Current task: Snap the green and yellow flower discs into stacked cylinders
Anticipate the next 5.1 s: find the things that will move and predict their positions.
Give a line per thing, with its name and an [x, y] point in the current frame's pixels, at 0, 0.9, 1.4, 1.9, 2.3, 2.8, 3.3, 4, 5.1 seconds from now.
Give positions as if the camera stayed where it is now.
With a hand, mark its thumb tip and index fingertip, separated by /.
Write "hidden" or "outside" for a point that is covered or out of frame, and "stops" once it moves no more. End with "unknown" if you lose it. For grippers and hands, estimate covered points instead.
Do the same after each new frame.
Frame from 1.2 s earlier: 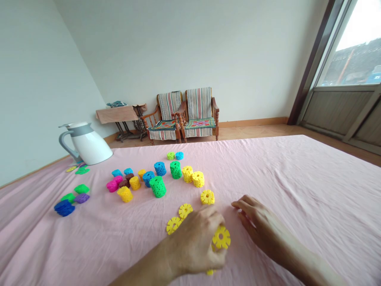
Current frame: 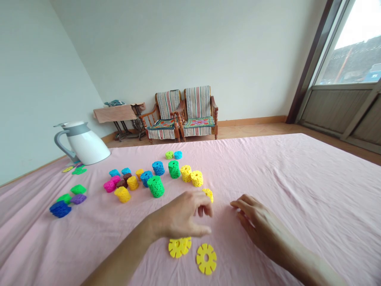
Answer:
large yellow flower disc: [207, 259] [211, 255] [204, 203] [205, 194] stops
yellow flower disc: [183, 213] [183, 213] [183, 213] [183, 213] [183, 213] [183, 213] [186, 212] [203, 217] [201, 231]
left hand: [207, 230]/[212, 219] [203, 263]/[212, 255] [199, 215]/[210, 206] [202, 201]/[211, 193] [203, 200]/[212, 193] [181, 219]/[188, 205] [182, 217]/[185, 209] [192, 219]/[194, 216] [198, 241]/[200, 228]

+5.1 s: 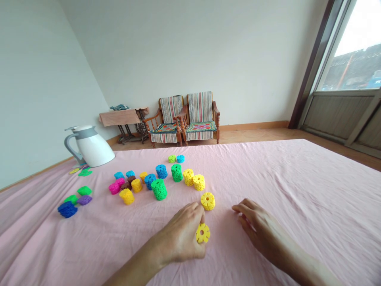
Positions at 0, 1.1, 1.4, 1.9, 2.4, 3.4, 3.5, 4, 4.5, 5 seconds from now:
yellow flower disc: [203, 234] [207, 197] [208, 198] [208, 198] [208, 198] hidden hidden hidden hidden hidden
yellow flower disc: [190, 218] [190, 218] [190, 218] [190, 218] [191, 215] [207, 197] stops
left hand: [200, 243]/[203, 230] [208, 204]/[215, 194] [206, 201]/[212, 192] [188, 223]/[185, 215] [187, 222]/[188, 211] [207, 203]/[208, 196] [205, 202]/[206, 194] [191, 210]/[197, 214] stops
right hand: [243, 216]/[230, 213] [243, 216]/[231, 216] [244, 217]/[231, 215] [243, 216]/[231, 215] [243, 216]/[231, 214] [243, 216]/[230, 214] [243, 217]/[230, 214] [234, 213]/[225, 209] [224, 205]/[215, 205] [225, 208]/[217, 209]

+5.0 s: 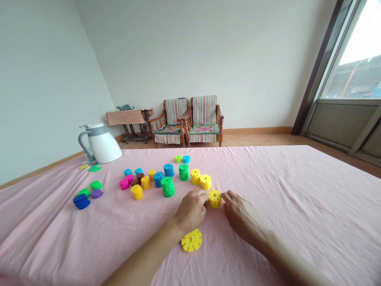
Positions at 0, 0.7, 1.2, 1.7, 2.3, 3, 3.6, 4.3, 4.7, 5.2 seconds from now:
yellow flower disc: [190, 241] [191, 236] [194, 225] [199, 223] [208, 191] [215, 194] [216, 193] hidden hidden hidden
yellow flower disc: hidden hidden hidden hidden [203, 224] [203, 224] [203, 223] [213, 191] [215, 193] [215, 193]
left hand: [201, 207]/[208, 210] [188, 244]/[195, 227] [189, 235]/[203, 224] [196, 234]/[203, 219] [208, 199]/[210, 187] [217, 201]/[216, 189] [199, 232]/[205, 220] [212, 199]/[213, 187] [216, 202]/[214, 190] [196, 226]/[200, 212]
right hand: [231, 206]/[223, 207] [249, 194]/[244, 192] [248, 193]/[243, 193] [247, 194]/[243, 194] [248, 196]/[242, 195] stops

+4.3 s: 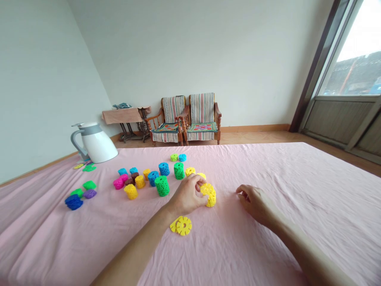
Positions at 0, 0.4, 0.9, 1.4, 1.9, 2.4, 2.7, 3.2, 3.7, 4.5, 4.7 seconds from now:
yellow flower disc: [184, 226] [184, 226] [184, 226] [184, 224] [205, 190] [208, 192] [208, 192] [208, 192] [208, 192] hidden hidden
yellow flower disc: [174, 226] [174, 226] [174, 226] [174, 226] [174, 226] [174, 226] [174, 226] [175, 225] [186, 212] [207, 189] [208, 189]
left hand: [206, 198]/[206, 186] [209, 201]/[208, 189] [188, 226]/[193, 212] [181, 232]/[189, 220] [206, 198]/[207, 186] [209, 201]/[211, 190] [201, 202]/[202, 194] [172, 231]/[179, 220] [182, 220]/[188, 210] [208, 197]/[213, 187] [208, 198]/[213, 188]

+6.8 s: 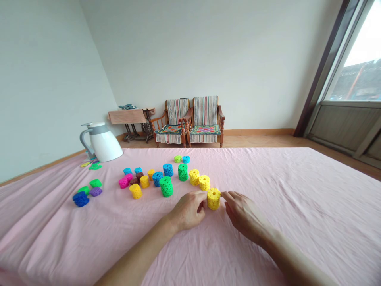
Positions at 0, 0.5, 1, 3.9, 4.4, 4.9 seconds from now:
yellow disc stack: [214, 199] [214, 199] [214, 199] [214, 199] [178, 189] hidden
green disc stack: [167, 187] [167, 187] [167, 187] [167, 187] [167, 187] [154, 194]
green disc stack: [183, 172] [183, 172] [183, 172] [183, 172] [183, 172] [170, 166]
golden yellow disc stack: [136, 191] [136, 191] [136, 191] [136, 191] [136, 191] [152, 213]
pink disc stack: [124, 183] [124, 183] [124, 183] [124, 183] [138, 184] hidden
dark blue disc stack: [81, 199] [81, 199] [81, 199] [85, 203] [131, 199] [143, 220]
short green disc stack: [96, 184] [96, 184] [96, 184] [96, 184] [94, 191] [98, 190]
light blue disc stack: [128, 171] [128, 171] [128, 171] [128, 171] [132, 174] [138, 171]
light blue disc stack: [139, 170] [139, 170] [139, 170] [139, 170] [141, 169] [150, 168]
left hand: [199, 210]/[205, 211] [199, 209]/[205, 211] [193, 210]/[201, 212] [86, 175]/[99, 181] [136, 172]/[142, 175] [146, 173]/[152, 172]
right hand: [231, 204]/[222, 203] [231, 204]/[222, 202] [247, 192]/[242, 192] [233, 185]/[232, 184] [182, 172]/[188, 171] [160, 175]/[167, 169]

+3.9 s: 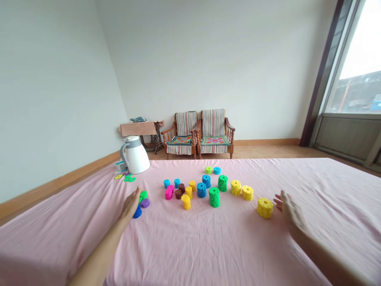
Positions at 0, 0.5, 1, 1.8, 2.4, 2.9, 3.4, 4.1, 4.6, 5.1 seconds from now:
yellow disc stack: [265, 208] [225, 196] hidden hidden hidden hidden hidden hidden hidden hidden
green disc stack: [214, 197] [214, 197] [205, 202] [203, 203] [205, 221] stops
green disc stack: [223, 184] [223, 184] [212, 175] [212, 178] hidden hidden hidden hidden hidden hidden
golden yellow disc stack: [186, 202] [186, 202] [207, 220] [214, 233] [214, 233] hidden hidden hidden hidden hidden
pink disc stack: [168, 194] [183, 193] hidden hidden hidden hidden hidden hidden hidden hidden
brown disc stack: [179, 193] [186, 188] hidden hidden hidden hidden hidden hidden hidden hidden
dark blue disc stack: [138, 212] [179, 207] [199, 226] [198, 232] stops
short purple disc stack: [145, 203] [150, 204] [151, 202] [151, 202] [151, 202] [151, 202] [151, 202] [154, 202] [156, 202] hidden
short green disc stack: [143, 195] [147, 200] [148, 199] [148, 199] [148, 199] [148, 199] [148, 199] [150, 200] [151, 201] hidden
lime disc stack: [208, 170] [208, 170] [208, 170] [205, 169] [219, 176] [234, 183] [228, 183] stops
light blue disc stack: [167, 184] [171, 184] [176, 181] stops
light blue disc stack: [177, 183] [180, 179] [187, 178] [187, 178] hidden hidden hidden hidden hidden hidden
left hand: [141, 185]/[145, 191] [182, 181]/[184, 185] [193, 182]/[194, 181] [211, 208]/[209, 189] [193, 189]/[190, 185] [219, 191]/[219, 186] [223, 168]/[219, 175] [168, 199]/[168, 186] [146, 212]/[149, 203] [174, 205]/[177, 199]
right hand: [281, 191]/[274, 191] [227, 180]/[227, 179] [209, 183]/[209, 178] [199, 174]/[202, 168] [203, 198]/[204, 190] [240, 194]/[239, 192] [248, 182]/[249, 180] [228, 191]/[224, 181] [232, 192]/[229, 185] [231, 192]/[228, 185]

